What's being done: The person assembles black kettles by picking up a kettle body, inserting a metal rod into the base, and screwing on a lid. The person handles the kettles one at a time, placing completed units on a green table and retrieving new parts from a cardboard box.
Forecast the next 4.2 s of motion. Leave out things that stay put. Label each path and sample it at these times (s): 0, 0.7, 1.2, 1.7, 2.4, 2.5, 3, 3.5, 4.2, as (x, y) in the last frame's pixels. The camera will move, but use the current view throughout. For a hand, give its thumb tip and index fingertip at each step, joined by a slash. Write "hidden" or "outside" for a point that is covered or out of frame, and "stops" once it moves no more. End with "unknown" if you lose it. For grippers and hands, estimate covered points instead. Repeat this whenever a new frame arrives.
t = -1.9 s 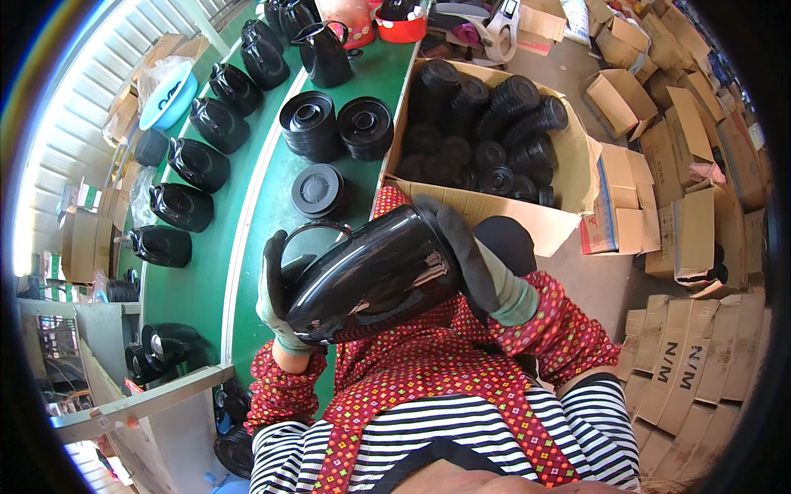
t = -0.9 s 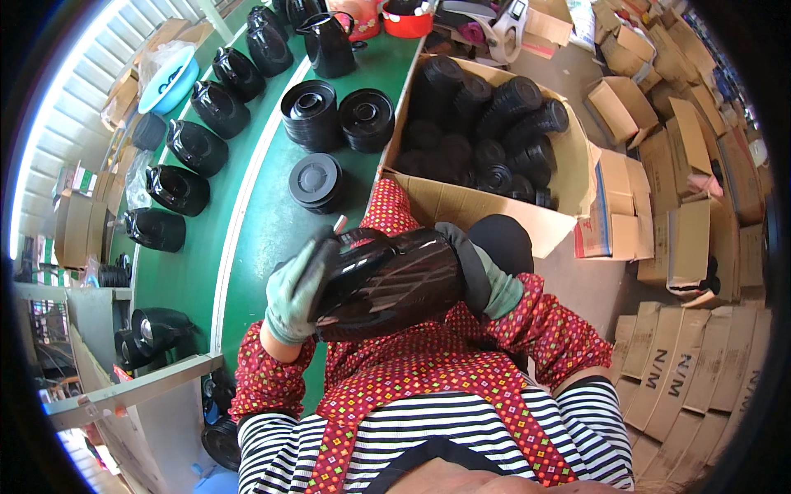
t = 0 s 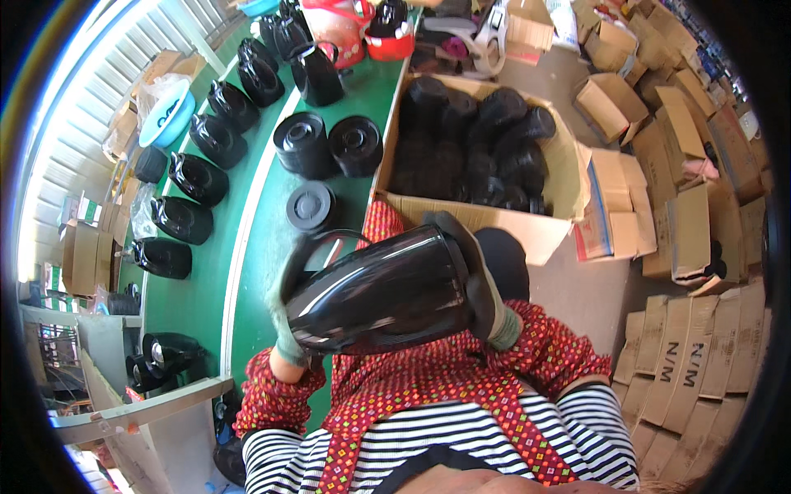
glossy black kettle body: (377, 291) (376, 275) (370, 304) (377, 291) (391, 294) (399, 292) (405, 291) (405, 291) (404, 271)
round black screw-on base lid: (460, 269) (451, 254) (433, 296) (457, 274) hidden hidden hidden hidden hidden
left hand: (348, 298)/(309, 235) (347, 274)/(347, 240) (361, 293)/(380, 270) (352, 286)/(338, 247) (382, 345)/(389, 282) (381, 338)/(395, 284) (400, 334)/(395, 288) (394, 336)/(396, 298) (410, 323)/(368, 242)
right hand: (468, 260)/(434, 217) (446, 276)/(437, 206) (431, 361)/(413, 271) (459, 273)/(449, 235) (437, 330)/(402, 289) (431, 338)/(401, 295) (438, 309)/(412, 286) (426, 328)/(406, 293) (459, 246)/(447, 216)

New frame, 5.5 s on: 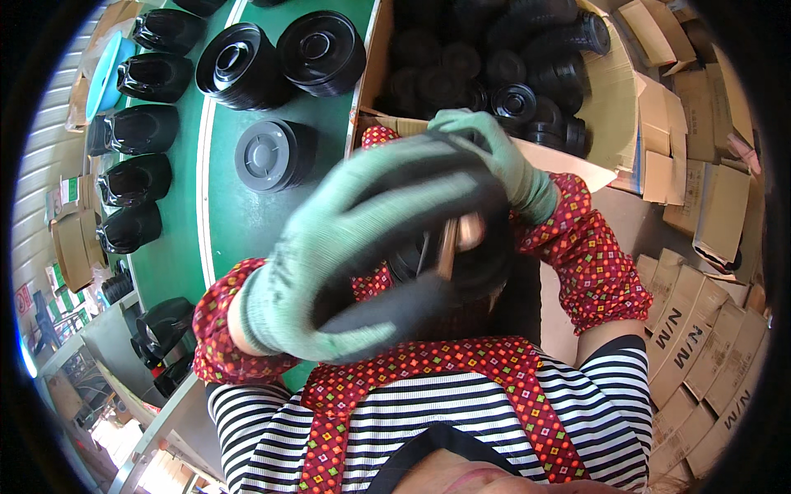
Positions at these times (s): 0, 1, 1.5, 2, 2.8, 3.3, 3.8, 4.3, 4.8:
glossy black kettle body: (455, 290) (455, 290) (455, 290) (455, 290) (455, 290) (455, 290) (455, 290) (438, 278) (232, 238)
round black screw-on base lid: (460, 262) (460, 262) (460, 262) (460, 262) (460, 262) (460, 262) (460, 262) (433, 248) hidden
metal T-handle socket wrench: (457, 231) (463, 228) (451, 207) (465, 204) (449, 201) (449, 195) (342, 194) (288, 239) (282, 252)
left hand: (426, 292)/(463, 179) (465, 213)/(436, 141) (433, 189)/(446, 163) (433, 224)/(446, 187) (564, 274)/(564, 236) (476, 352)/(497, 306) (351, 188)/(351, 149) (338, 238)/(305, 196) (238, 294)/(238, 265)
right hand: (435, 158)/(421, 134) (458, 206)/(454, 171) (480, 233)/(465, 172) (486, 179)/(463, 137) (426, 213)/(388, 179) (442, 203)/(428, 171) (517, 207)/(489, 164) (487, 231)/(489, 190) (315, 185)/(296, 160)

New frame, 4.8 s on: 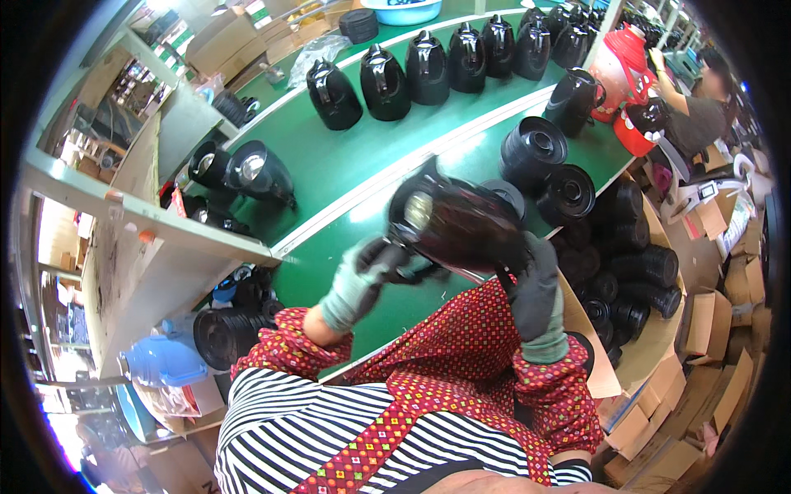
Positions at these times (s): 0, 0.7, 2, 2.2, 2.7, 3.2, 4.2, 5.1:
glossy black kettle body: (455, 226) (324, 125) hidden hidden (374, 114) stops
tall stack of black base lids: (643, 263) (643, 263) (643, 260) (644, 260) (647, 262) (647, 266) (643, 247) (645, 290)
round black screw-on base lid: hidden (679, 261) (659, 253) (660, 254) (664, 256) (664, 260) (657, 236) (663, 288)
left hand: (398, 257)/(405, 238) (311, 124)/(303, 126) (651, 258)/(670, 242) (660, 250)/(673, 233) (631, 245)/(634, 259) (633, 251)/(629, 261) (631, 243)/(636, 254) (624, 263)/(637, 274)
right hand: (526, 259)/(521, 233) (624, 325)/(611, 311) (626, 282)/(614, 273) (630, 282)/(618, 271) (655, 281)/(647, 264) (639, 287)/(629, 279) (669, 254)/(660, 244) (666, 301)/(660, 287)

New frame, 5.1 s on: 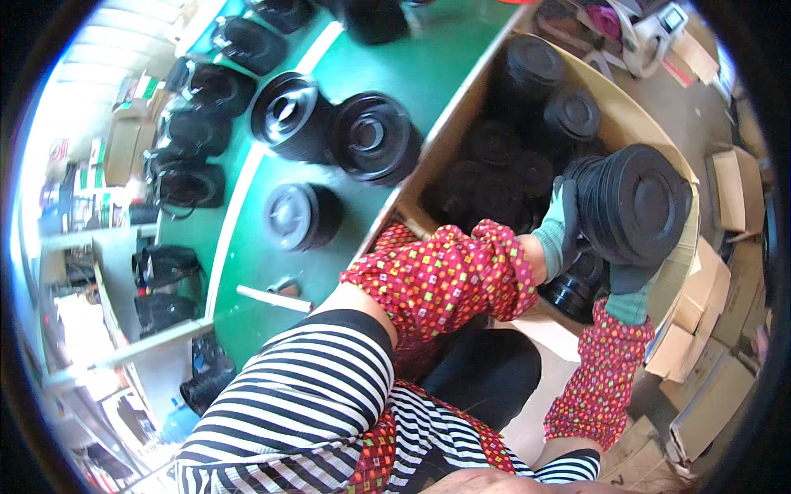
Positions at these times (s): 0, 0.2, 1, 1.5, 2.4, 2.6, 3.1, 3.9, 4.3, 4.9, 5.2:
tall stack of black base lids: (620, 206) (586, 203) (357, 168) (349, 173) (315, 171) (326, 170) (306, 178) (289, 194) stops
glossy black kettle body: (167, 266) (167, 266) (167, 266) (167, 266) (167, 266) (167, 266) (170, 253) (298, 384) (281, 400) (276, 324) (269, 366)
round black screw-on base lid: (648, 203) (615, 208) (310, 162) (295, 183) (246, 167) (257, 166) (226, 181) (199, 208) (199, 208) (247, 174) (245, 407)
left hand: (570, 175)/(601, 181) (507, 183)/(539, 176) (293, 186)/(316, 169) (233, 213)/(281, 199) (262, 174)/(294, 140) (222, 227)/(192, 210) (189, 251)/(172, 246) (242, 342)/(255, 316) (314, 368)/(331, 346) (289, 331)/(295, 297) (319, 342)/(329, 313)
right hand: (663, 217)/(649, 191) (631, 226)/(613, 189) (393, 149)/(375, 143) (412, 133)/(392, 135) (303, 161)/(303, 121) (308, 167)/(316, 122) (288, 184)/(288, 132) (350, 410)/(342, 353) (272, 438)/(243, 366) (256, 207)/(229, 133) (254, 431)/(250, 349)

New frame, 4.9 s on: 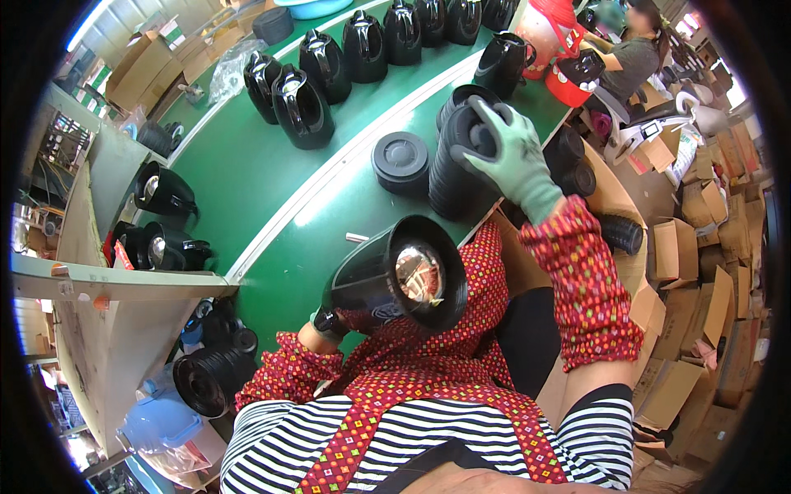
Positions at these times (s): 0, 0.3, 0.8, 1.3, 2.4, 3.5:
glossy black kettle body: (389, 279) (439, 299) (485, 329) (518, 326) (500, 331) (508, 352)
round black screw-on base lid: (476, 133) (523, 289) (567, 345) (565, 318) (558, 337) (551, 352)
left hand: (396, 290)/(405, 258) (422, 304)/(436, 277) (448, 317)/(451, 268) (460, 311)/(432, 244) (458, 316)/(450, 247) (459, 330)/(479, 285)
right hand: (465, 158)/(477, 101) (515, 323)/(533, 235) (552, 369)/(575, 294) (575, 303)/(557, 261) (560, 338)/(561, 288) (567, 306)/(522, 292)

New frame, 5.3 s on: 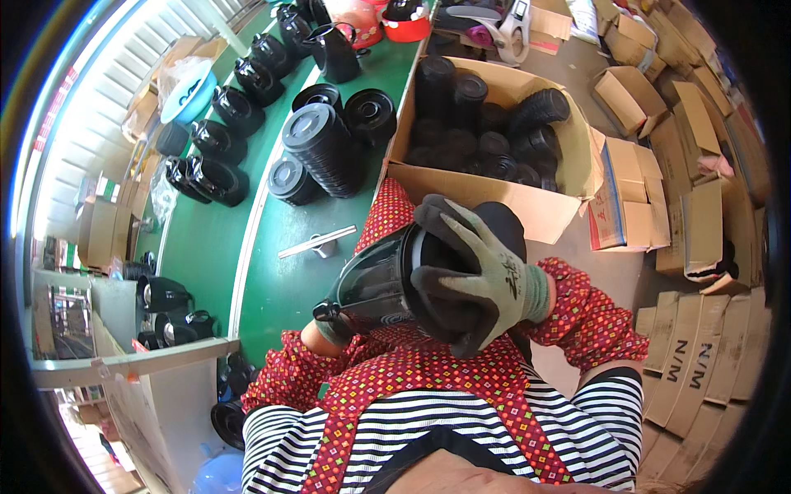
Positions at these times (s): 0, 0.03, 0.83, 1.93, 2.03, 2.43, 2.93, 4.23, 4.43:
metal T-handle socket wrench: (319, 243) (319, 243) (319, 243) (319, 243) (319, 243) (319, 243) (319, 243) (421, 172) (445, 175)
glossy black kettle body: (383, 284) (382, 285) (382, 266) (371, 249) (374, 257) (397, 253) (423, 236) (448, 230) (448, 230)
round black screw-on base lid: (442, 279) (441, 280) (457, 248) (426, 244) hidden hidden hidden (442, 196) (442, 196)
left hand: (389, 273)/(401, 245) (384, 267)/(402, 244) (363, 268)/(365, 240) (343, 237)/(329, 198) (356, 248)/(340, 190) (394, 305)/(394, 238) (398, 281)/(375, 234) (388, 207)/(403, 165) (416, 188)/(435, 159)
right hand: (453, 350)/(420, 256) (455, 356)/(413, 273) (441, 258)/(436, 210) (418, 268)/(426, 201) (412, 288)/(405, 213) (444, 284)/(406, 235) (477, 229)/(474, 212) (433, 167)/(414, 142) (438, 178)/(432, 164)

